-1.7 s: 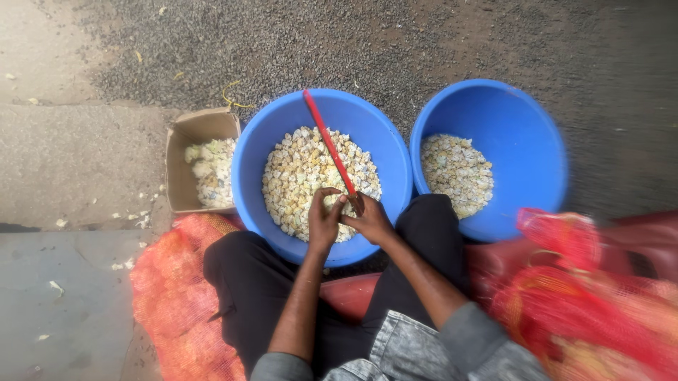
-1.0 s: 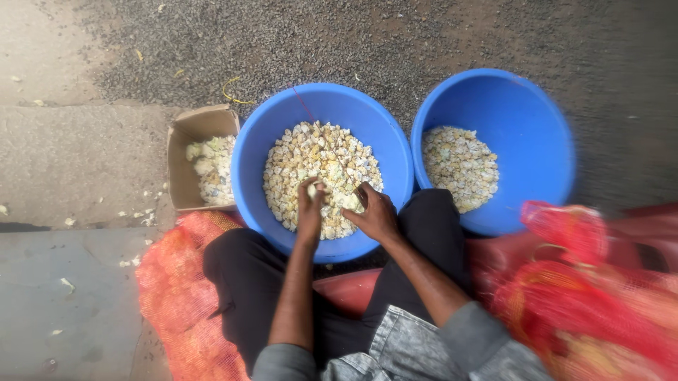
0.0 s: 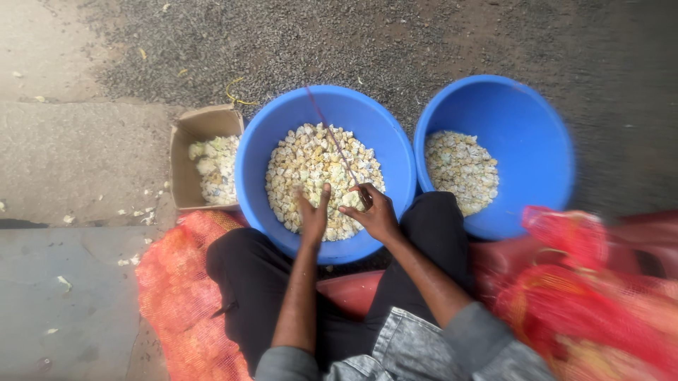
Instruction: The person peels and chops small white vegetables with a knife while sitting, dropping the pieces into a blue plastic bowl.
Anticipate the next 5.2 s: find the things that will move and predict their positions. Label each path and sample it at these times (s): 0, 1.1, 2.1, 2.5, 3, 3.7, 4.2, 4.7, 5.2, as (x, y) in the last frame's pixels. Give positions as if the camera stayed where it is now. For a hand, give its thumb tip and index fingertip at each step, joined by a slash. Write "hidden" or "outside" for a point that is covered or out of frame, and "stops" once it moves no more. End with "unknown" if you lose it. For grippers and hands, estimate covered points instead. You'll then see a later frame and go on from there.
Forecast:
long red-bladed knife: (343, 158) (300, 183) (517, 181) (550, 217) (580, 249) (621, 249) (608, 256) (622, 281) (632, 293)
red mesh sack: (585, 305) (585, 305) (585, 305) (589, 299) (573, 299) (570, 308) (562, 307) (579, 314) (601, 314)
cauliflower head: hidden hidden hidden hidden (621, 277) (621, 277) (629, 302) (650, 337) (641, 328)
left hand: (328, 190)/(306, 181) (321, 189)/(322, 194) (407, 202)/(411, 188) (534, 324)/(527, 315) (539, 292)/(552, 265) (573, 285)/(584, 253) (572, 290)/(556, 273) (576, 319)/(569, 293) (554, 285)/(568, 276)
right hand: (341, 209)/(352, 192) (331, 220)/(333, 217) (496, 249)/(493, 247) (580, 333)/(590, 333) (579, 294)/(606, 285) (585, 269)/(603, 281) (596, 297)/(604, 299) (612, 318)/(611, 320) (636, 342)/(646, 342)

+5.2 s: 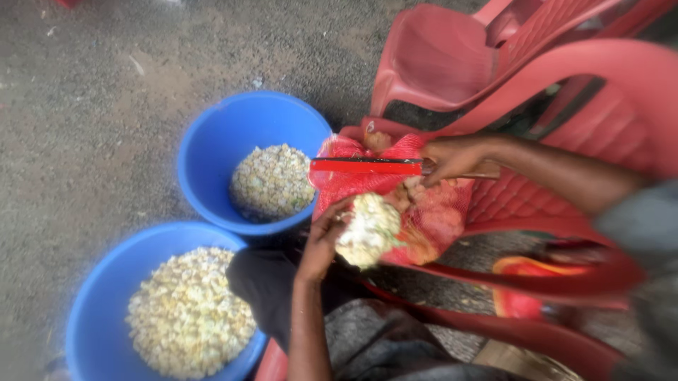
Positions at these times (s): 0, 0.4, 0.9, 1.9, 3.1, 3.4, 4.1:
long red-bladed knife: (392, 166) (368, 180) (300, 142) hidden (174, 275) (189, 319) (182, 265)
cauliflower head: (367, 230) (410, 240) (336, 239) outside (134, 380) (137, 366) (167, 356)
left hand: (350, 223)/(354, 204) (377, 232)/(378, 214) (274, 261)/(264, 221) outside/(137, 371) (138, 380)/(134, 377) (159, 358)/(142, 362) (176, 345)/(167, 348)
right hand: (423, 191)/(430, 180) (412, 215)/(393, 184) (355, 214)/(329, 167) (219, 348)/(223, 336) (207, 304)/(210, 302) (220, 341)/(233, 341) (201, 301)/(206, 293)

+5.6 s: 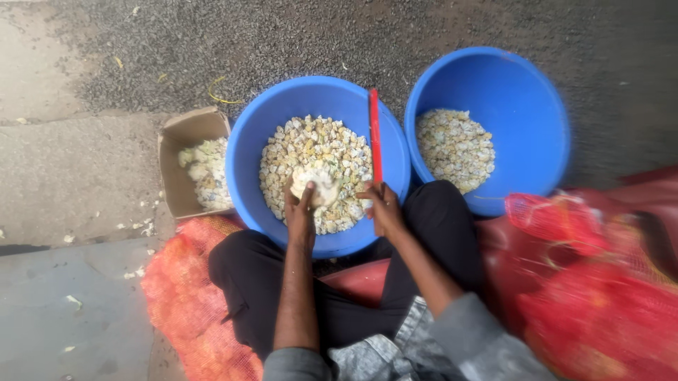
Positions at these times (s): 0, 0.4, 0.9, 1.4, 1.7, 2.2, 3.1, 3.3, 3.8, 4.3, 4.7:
long red-bladed knife: (376, 159) (384, 138) (362, 157) (397, 143) (380, 161) (371, 163) (361, 157) (371, 154) (367, 169) (335, 184) (319, 197)
cauliflower head: (315, 187) (312, 189) (326, 190) (319, 185) (322, 187) (339, 202) (334, 195) (337, 190) (308, 181) (322, 194) (324, 201)
left hand: (314, 187)/(291, 176) (317, 185)/(291, 181) (328, 190)/(307, 178) (334, 184)/(312, 176) (332, 182)/(310, 178) (348, 198)/(332, 190) (344, 194)/(321, 186) (352, 191)/(328, 181) (322, 181)/(299, 173) (310, 179)/(312, 171) (340, 199)/(334, 189)
right hand: (361, 189)/(363, 189) (370, 197)/(364, 193) (352, 202)/(355, 194) (372, 204)/(369, 198) (361, 210)/(361, 204) (358, 195)/(361, 195) (350, 206)/(354, 191) (355, 202)/(362, 190) (358, 214)/(367, 203) (350, 226)/(351, 224) (342, 241)/(348, 236)

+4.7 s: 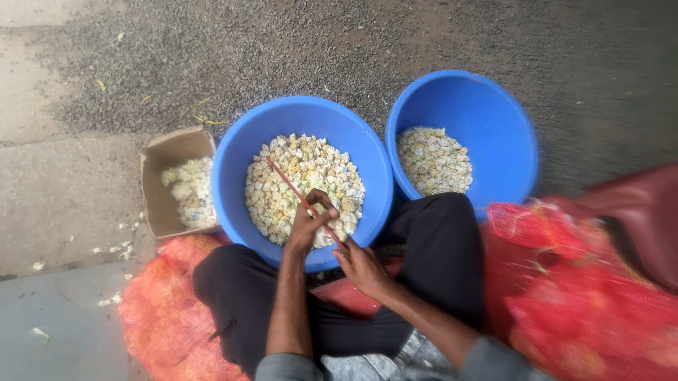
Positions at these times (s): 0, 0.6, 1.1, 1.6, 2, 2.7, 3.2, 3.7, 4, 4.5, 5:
long red-bladed knife: (312, 210) (302, 192) (276, 135) (305, 151) (353, 149) (304, 198) (320, 169) (348, 167) (317, 184) (349, 164) (327, 178)
cauliflower head: (317, 214) (309, 219) (283, 193) hidden hidden hidden hidden hidden hidden hidden hidden
cauliflower chunk: hidden hidden hidden hidden hidden hidden hidden hidden hidden (324, 228) (325, 196)
left hand: (332, 211)/(326, 202) (276, 197)/(302, 181) (261, 206)/(272, 186) (314, 199)/(306, 193) (308, 202)/(296, 195) (282, 198)/(308, 189) (296, 196)/(289, 186) (263, 186)/(262, 184) (288, 187)/(306, 179) (329, 222)/(305, 215) (326, 188)/(320, 181)
right hand: (336, 252)/(341, 247) (327, 238)/(330, 232) (278, 206)/(291, 190) (328, 206)/(331, 189) (350, 207)/(357, 195) (328, 228)/(333, 226) (334, 220)/(334, 221) (354, 208)/(354, 210) (340, 220)/(344, 215) (358, 204)/(358, 206) (353, 213)/(358, 215)

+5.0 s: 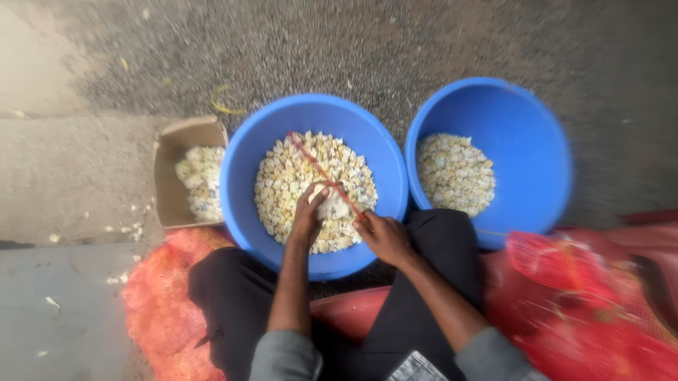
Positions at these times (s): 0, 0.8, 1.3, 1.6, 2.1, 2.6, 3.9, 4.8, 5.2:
long red-bladed knife: (333, 184) (308, 194) (343, 171) (314, 190) (330, 173) (350, 160) (346, 169) (343, 159) (310, 193)
cauliflower chunk: (329, 201) (318, 213) (320, 214) (322, 214) (319, 213) (330, 217) (323, 214) (329, 215) (314, 211)
left hand: (331, 194)/(327, 184) (316, 199)/(317, 194) (319, 202)/(317, 195) (326, 206)/(330, 194) (315, 200)/(322, 192) (325, 209)/(316, 203) (319, 200)/(313, 191) (334, 210)/(333, 205) (318, 204)/(313, 192)
right hand: (356, 224)/(362, 226) (337, 229)/(341, 226) (348, 217)/(355, 216) (339, 229)/(344, 228) (335, 220)/(337, 221) (346, 213)/(348, 206) (335, 213)/(339, 208) (345, 208)/(345, 200) (338, 231)/(342, 231)

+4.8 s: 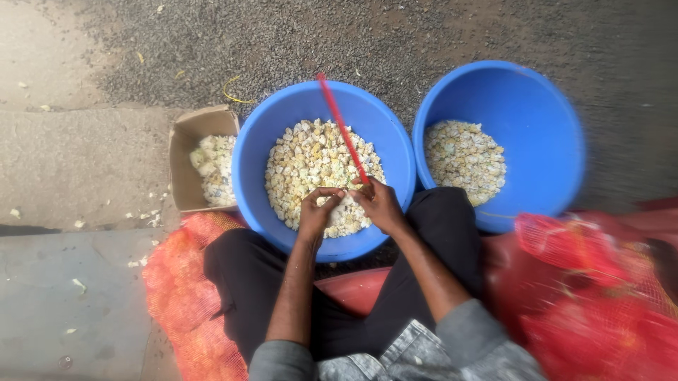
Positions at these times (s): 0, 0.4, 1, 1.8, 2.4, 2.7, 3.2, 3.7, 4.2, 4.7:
long red-bladed knife: (350, 145) (318, 179) (319, 182) (356, 147) (317, 179) (312, 187) (311, 197) (311, 195) (334, 161) (342, 148)
cauliflower chunk: (337, 201) (322, 197) (320, 198) (332, 193) (320, 198) (321, 200) (323, 204) (328, 199) (325, 194) (333, 192)
left hand: (341, 195)/(340, 191) (325, 189)/(320, 178) (332, 192)/(328, 184) (329, 190)/(330, 180) (332, 192)/(329, 187) (327, 195)/(327, 192) (322, 196)/(317, 190) (308, 183)/(324, 176) (318, 189)/(324, 173) (331, 196)/(325, 179)
right hand: (352, 193)/(353, 186) (345, 215)/(350, 216) (344, 215)/(348, 214) (345, 198)/(349, 184) (336, 227)/(342, 231) (331, 233)/(335, 234) (330, 237)/(335, 237) (331, 235)/(334, 237) (330, 219)/(332, 197) (331, 195)/(333, 185)

